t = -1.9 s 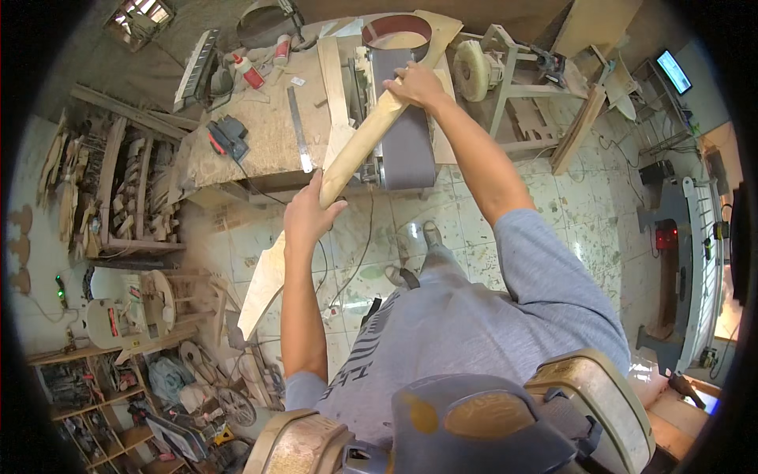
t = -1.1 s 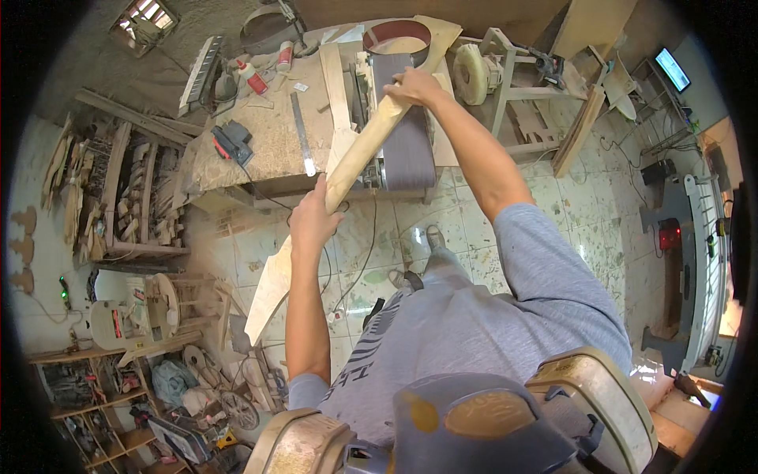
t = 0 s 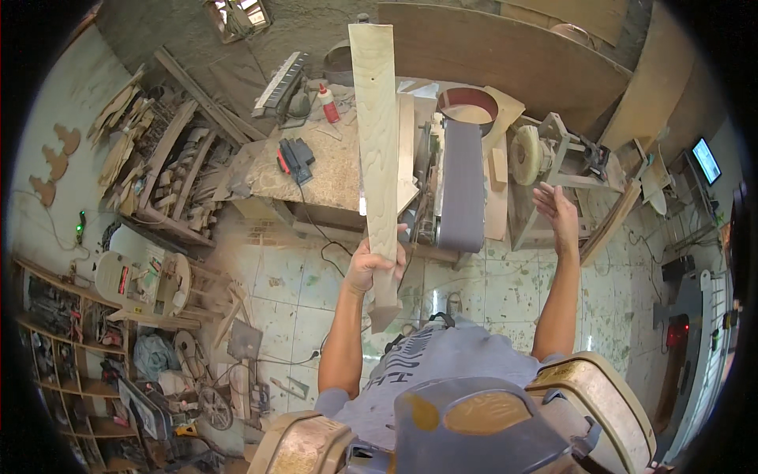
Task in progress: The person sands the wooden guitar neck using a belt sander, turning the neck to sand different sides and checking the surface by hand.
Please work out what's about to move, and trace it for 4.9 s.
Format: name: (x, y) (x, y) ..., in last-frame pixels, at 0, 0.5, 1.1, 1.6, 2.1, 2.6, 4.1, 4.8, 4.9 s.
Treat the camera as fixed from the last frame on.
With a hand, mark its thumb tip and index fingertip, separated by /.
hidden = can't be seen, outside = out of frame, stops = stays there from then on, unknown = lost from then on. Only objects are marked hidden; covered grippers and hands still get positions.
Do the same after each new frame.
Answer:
wooden guitar neck: (381, 201) (378, 208) (376, 203) (364, 168) (376, 172) (382, 170) (404, 150) (419, 150) (418, 144)
left hand: (388, 266)/(403, 225) (388, 259)/(403, 219) (386, 253)/(403, 215) (374, 211)/(393, 175) (361, 146)/(375, 109) (354, 133)/(368, 106) (378, 126)/(393, 102) (393, 125)/(407, 124) (389, 125)/(397, 125)
right hand: (559, 186)/(541, 185) (554, 191)/(535, 190) (547, 199)/(528, 198) (485, 243)/(473, 219) (427, 252)/(418, 224) (433, 253)/(426, 235) (477, 250)/(460, 228) (503, 253)/(491, 236) (511, 245)/(500, 225)

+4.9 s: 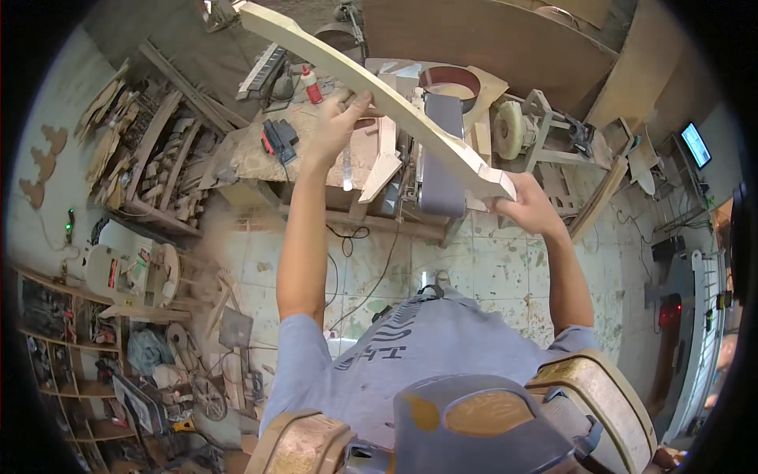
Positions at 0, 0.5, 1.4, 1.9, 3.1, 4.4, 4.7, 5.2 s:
wooden guitar neck: (397, 109) (386, 104) (402, 127) (409, 124) (479, 154) (468, 137) (507, 140) (481, 132)
left hand: (368, 90)/(376, 93) (341, 74)/(367, 72) (305, 72)/(329, 74) (306, 73)/(329, 71) (378, 136)/(361, 138) (365, 127)/(360, 118) (424, 128)/(413, 112) (391, 130)/(379, 116)
right hand: (494, 206)/(482, 187) (489, 206)/(470, 171) (501, 70)/(394, 125) (503, 74)/(404, 123) (567, 169)/(558, 142) (547, 142)/(542, 125) (582, 148)/(576, 132) (556, 134)/(550, 117)

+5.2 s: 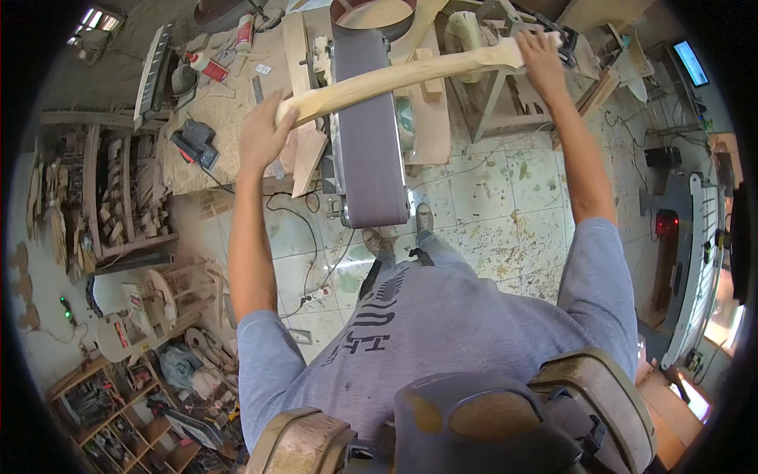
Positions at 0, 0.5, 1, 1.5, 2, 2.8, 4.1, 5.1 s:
wooden guitar neck: (420, 71) (340, 100) (418, 83) (485, 72) (459, 64) (356, 98) (383, 105) (483, 91)
left hand: (296, 110)/(278, 92) (217, 152)/(208, 136) (289, 116)/(272, 93) (391, 97)/(354, 70) (352, 110)/(316, 88) (239, 165)/(223, 144) (245, 146)/(234, 127) (365, 92)/(345, 65)
right hand: (531, 54)/(520, 32) (455, 64)/(446, 43) (534, 74)/(527, 53) (578, 58)/(572, 42) (550, 42)/(537, 22) (466, 53)/(458, 32) (500, 87)/(492, 65) (592, 105)/(586, 83)

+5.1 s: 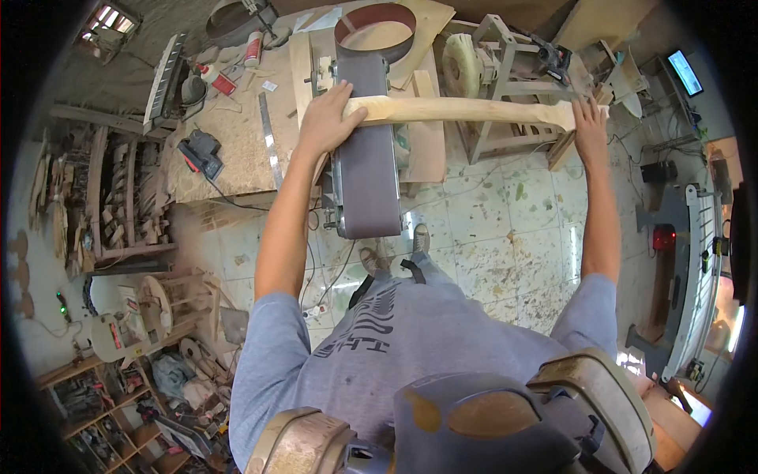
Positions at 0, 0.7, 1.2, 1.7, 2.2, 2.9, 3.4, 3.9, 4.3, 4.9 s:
wooden guitar neck: (476, 110) (399, 101) (356, 115) (323, 132) (329, 135) (345, 136) (352, 138) (454, 127) (492, 114) (434, 94)
left hand: (364, 111)/(347, 85) (281, 134)/(263, 110) (247, 156)/(236, 132) (221, 176)/(212, 156) (224, 178)/(214, 156) (234, 178)/(223, 154) (228, 167)/(222, 148) (324, 115)/(314, 91) (386, 113)/(364, 86) (343, 145)/(304, 120)
right hand: (582, 121)/(576, 100) (507, 87)/(502, 66) (469, 89)/(468, 69) (436, 97)/(434, 77) (442, 104)/(440, 83) (461, 108)/(458, 84) (464, 119)/(462, 95) (566, 147)/(561, 123) (592, 122)/(588, 103) (530, 64)/(520, 45)

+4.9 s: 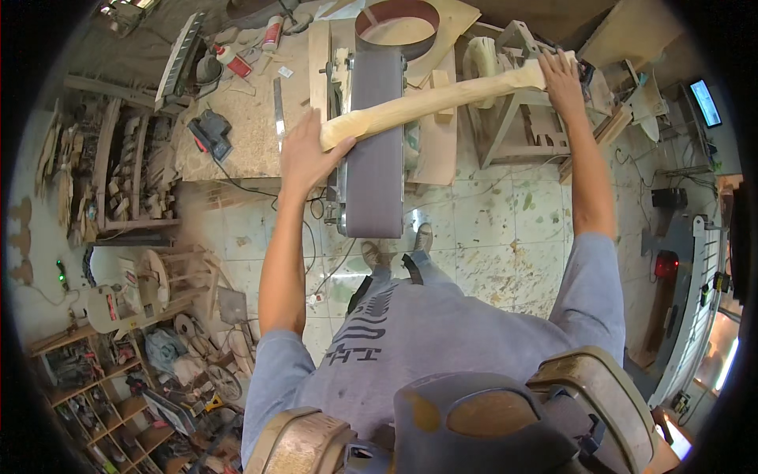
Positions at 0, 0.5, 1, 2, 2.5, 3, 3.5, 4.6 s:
wooden guitar neck: (450, 96) (389, 110) (350, 133) (328, 160) (349, 96) (370, 109) (451, 107) (426, 20)
left hand: (352, 140)/(314, 111) (292, 183)/(258, 158) (260, 216)/(231, 191) (239, 244)/(221, 215) (314, 280)/(334, 268) (349, 257)/(371, 224) (273, 242)/(389, 296) (121, 207)/(259, 304)
right hand: (551, 75)/(543, 55) (489, 61)/(481, 41) (452, 68)/(442, 47) (423, 93)/(415, 73) (400, 64)/(351, 79) (400, 57)/(350, 77) outside outside

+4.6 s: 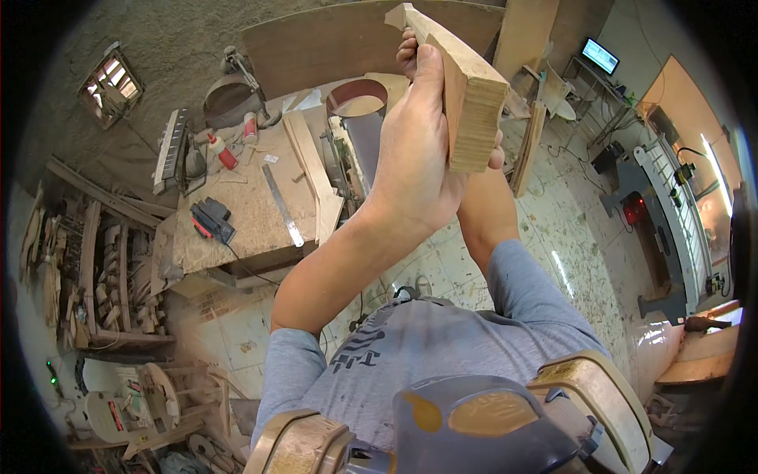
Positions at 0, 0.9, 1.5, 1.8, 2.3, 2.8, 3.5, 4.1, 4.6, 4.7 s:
wooden guitar neck: (444, 53) (449, 58) (442, 65) (408, 87) (360, 179) (363, 187) (363, 170) (348, 205) (356, 196) (363, 187)
left hand: (411, 50)/(476, 71) (412, 69)/(499, 67) (435, 104)/(501, 101) (427, 190)/(426, 166) (345, 198)/(327, 177) (359, 200)/(334, 192) (337, 169)/(325, 166) (314, 227)/(314, 233) (334, 191)/(310, 177) (349, 177)/(326, 164)
right hand: (416, 42)/(396, 47) outside/(404, 7) (424, 2)/(392, 17) (403, 96)/(395, 66) (424, 189)/(397, 163) (453, 128)/(461, 131) (440, 102)/(437, 99) (409, 125)/(405, 121) (433, 114)/(428, 111) (441, 109)/(438, 105)

